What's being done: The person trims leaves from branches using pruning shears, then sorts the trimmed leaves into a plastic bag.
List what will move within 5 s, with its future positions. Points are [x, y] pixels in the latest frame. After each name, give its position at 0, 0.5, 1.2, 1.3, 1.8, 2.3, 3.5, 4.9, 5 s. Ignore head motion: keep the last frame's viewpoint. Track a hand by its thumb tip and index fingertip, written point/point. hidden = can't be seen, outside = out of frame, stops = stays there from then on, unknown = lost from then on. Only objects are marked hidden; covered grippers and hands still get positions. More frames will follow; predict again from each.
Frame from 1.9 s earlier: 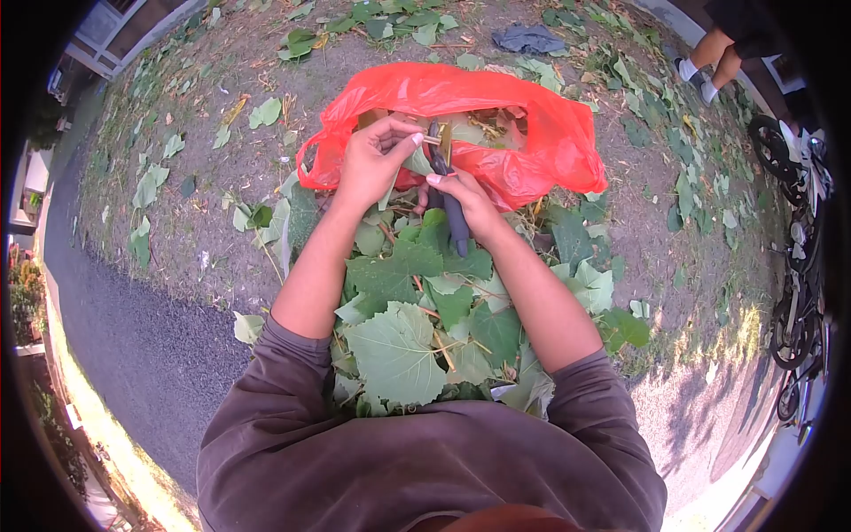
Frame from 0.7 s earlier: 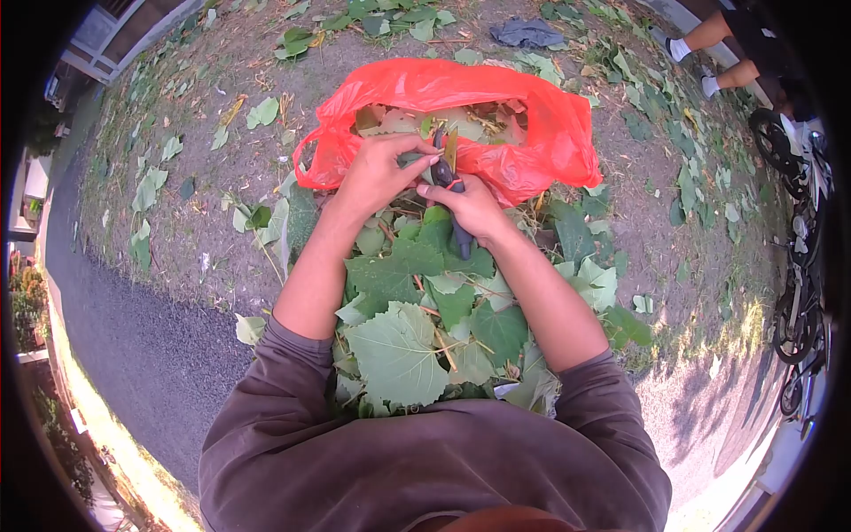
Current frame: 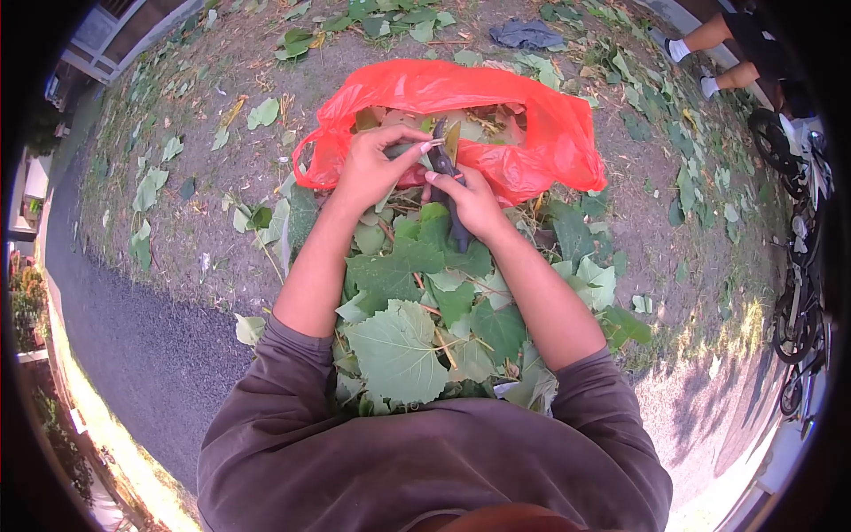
left hand: [423, 147]/[426, 136] [423, 150]/[427, 143] [425, 157]/[424, 144] [425, 154]/[423, 143] [423, 162]/[420, 153] [424, 163]/[422, 154] [422, 153]/[422, 146] stops
right hand: [430, 173]/[429, 185] [431, 179]/[427, 189] [432, 178]/[427, 188] [430, 179]/[426, 187] [430, 180]/[427, 188] [427, 184]/[426, 189] [434, 191]/[435, 189] [433, 182]/[432, 185] [434, 183]/[432, 187]

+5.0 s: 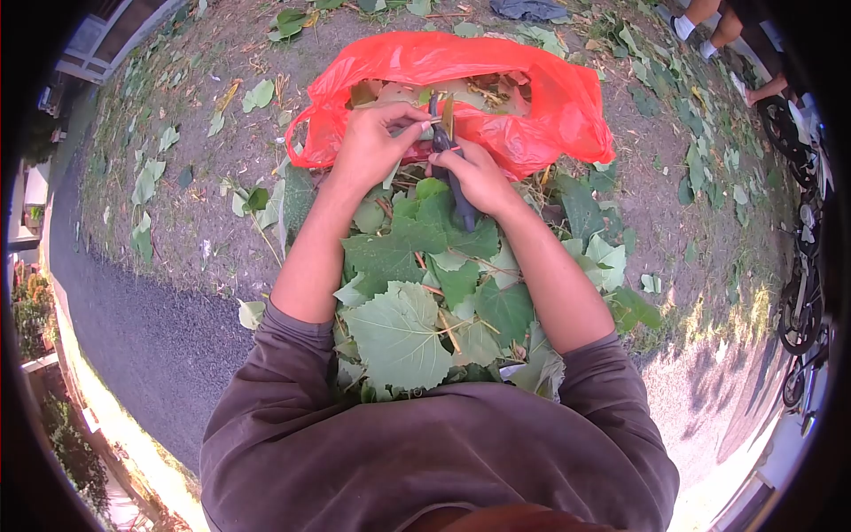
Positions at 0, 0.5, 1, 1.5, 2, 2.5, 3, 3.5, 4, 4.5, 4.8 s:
black pruning shears with yellow blade: [444, 149] [444, 149] [445, 143] [457, 140] [502, 101] [466, 133] [446, 133] [445, 137] [443, 138] [438, 138] [435, 136]
left hand: [423, 128]/[425, 119] [421, 130]/[425, 116] [420, 115]/[421, 104] [412, 112]/[411, 104] [410, 123]/[410, 116] [406, 104]/[406, 98] [418, 118]/[422, 107] [426, 118]/[425, 109] [420, 122]/[419, 113] [411, 117]/[407, 106] [410, 115]/[404, 104]
right hand: [434, 157]/[433, 161] [430, 155]/[436, 163] [431, 147]/[429, 158] [446, 143]/[433, 145] [493, 99]/[485, 97] [459, 139]/[452, 131] [435, 143]/[441, 135] [434, 145]/[437, 132] [432, 148]/[437, 134] [425, 148]/[440, 147] [423, 146]/[440, 145]

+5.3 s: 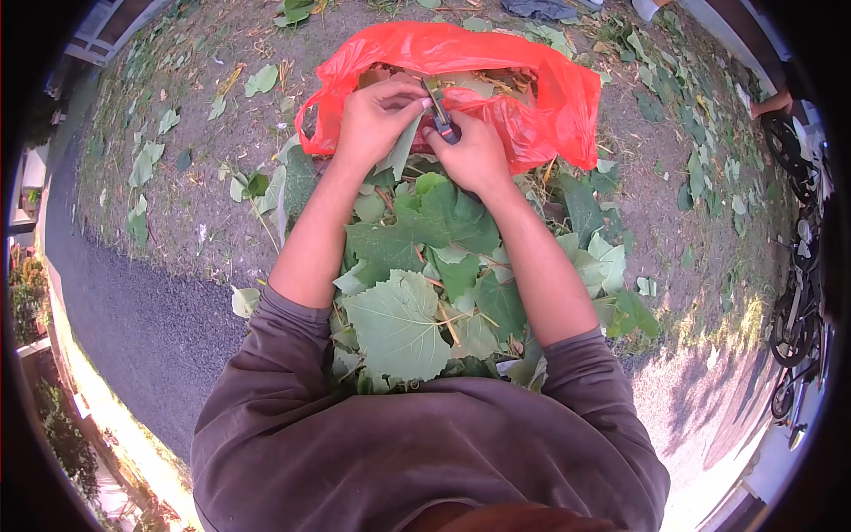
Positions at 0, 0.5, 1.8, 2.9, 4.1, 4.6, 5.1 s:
black pruning shears with yellow blade: [445, 126] [449, 128] hidden [498, 118] [441, 138] stops
folded green leaf: [403, 141] [406, 145] hidden [407, 86] [408, 131] stops
left hand: [427, 104]/[423, 92] [429, 108]/[427, 99] [392, 79]/[387, 73] [394, 83]/[395, 71] [431, 104]/[435, 98] stops
right hand: [429, 134]/[446, 133] [429, 133]/[441, 131] [447, 108]/[432, 121] [509, 94]/[487, 93] [424, 139]/[413, 140] [421, 142]/[415, 147] [416, 138]/[422, 150]

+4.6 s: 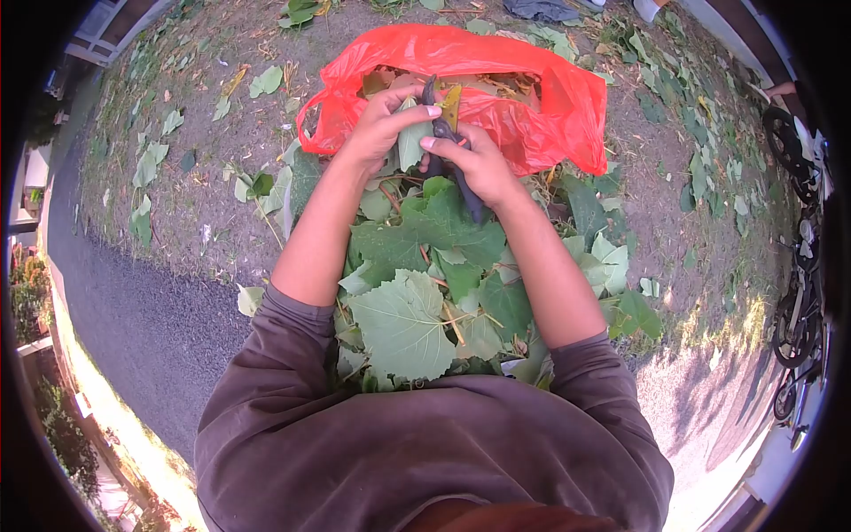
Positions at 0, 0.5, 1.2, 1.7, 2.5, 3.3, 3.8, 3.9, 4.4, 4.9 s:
black pruning shears with yellow blade: [445, 137] [445, 135] [435, 140] [451, 132] [469, 126] [468, 122] [449, 135] [450, 136] [451, 135] [444, 125]
folded green leaf: [414, 136] [413, 135] [402, 117] [404, 113] [391, 133] [411, 102] [420, 107] [421, 107] [421, 112] [401, 100]
left hand: [434, 107]/[439, 101] [435, 107]/[438, 99] [415, 87]/[419, 84] [399, 76]/[404, 72] [399, 93]/[411, 100] [406, 86]/[405, 70] [436, 107]/[436, 95] [437, 108]/[435, 98] [433, 111]/[435, 97] [415, 95]/[414, 79]
right hand: [426, 143]/[420, 147] [421, 139]/[427, 151] [421, 139]/[417, 149] [451, 115]/[430, 124] [475, 106]/[443, 98] [463, 116]/[448, 103] [434, 138]/[430, 131] [435, 138]/[431, 130] [433, 135]/[435, 135] [420, 131]/[432, 145]

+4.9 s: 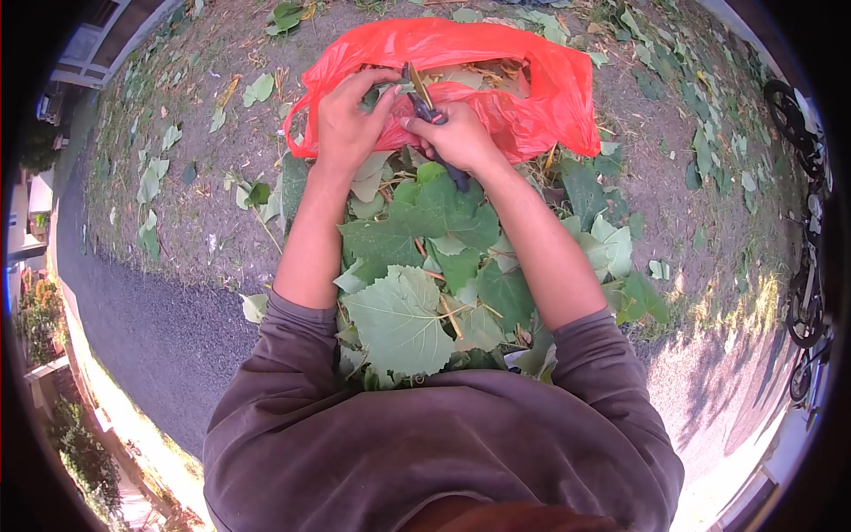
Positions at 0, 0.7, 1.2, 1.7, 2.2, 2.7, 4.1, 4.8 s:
black pruning shears with yellow blade: [429, 117] [433, 126] [440, 115] [480, 92] [493, 88] [434, 151] [499, 105] [511, 76]
folded green leaf: [382, 96] [396, 105] [379, 95] [395, 100] [355, 78] [358, 82] hidden [356, 109]
left hand: [395, 90]/[393, 74] [403, 108]/[412, 94] [384, 85]/[386, 73] [395, 106]/[407, 84] [355, 87]/[354, 62] [349, 84]/[354, 66] [438, 151]/[447, 146] [350, 77]/[397, 82]
right hand: [406, 125]/[420, 138] [411, 130]/[410, 132] [416, 117]/[420, 131] [470, 82]/[478, 54] [497, 81]/[471, 59] [425, 167]/[405, 158] [518, 69]/[467, 62] [516, 102]/[462, 65]

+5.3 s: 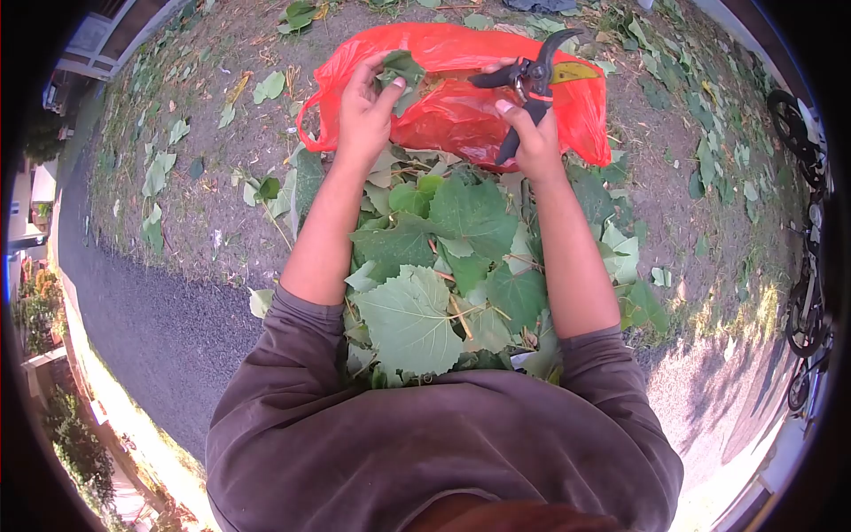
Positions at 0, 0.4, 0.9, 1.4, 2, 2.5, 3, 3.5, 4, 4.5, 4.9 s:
black pruning shears with yellow blade: [529, 85] [470, 110] [452, 127] [451, 125] [457, 124] [454, 123] [444, 128] [442, 128] [445, 130] [456, 118] [436, 136]
folded green leaf: [400, 77] [408, 84] [423, 96] [416, 95] [423, 102] [420, 98] [411, 78] [408, 81] [410, 98] [396, 84] [404, 82]
left hand: [402, 79]/[397, 57] [398, 79]/[396, 67] [424, 93]/[423, 75] [426, 95]/[428, 78] [433, 104]/[438, 85] [430, 101]/[432, 82] [412, 87]/[410, 67] [406, 84]/[406, 72] [421, 100]/[420, 91] [404, 81]/[403, 70] [408, 83]/[408, 71]
right hand: [508, 104]/[512, 62] [461, 130]/[461, 114] [441, 151]/[451, 133] [439, 151]/[447, 135] [442, 141]/[446, 134] [430, 138]/[445, 143] [429, 144]/[433, 141] [429, 147]/[431, 139] [429, 148]/[440, 145] [438, 123]/[438, 140] [422, 152]/[429, 148]

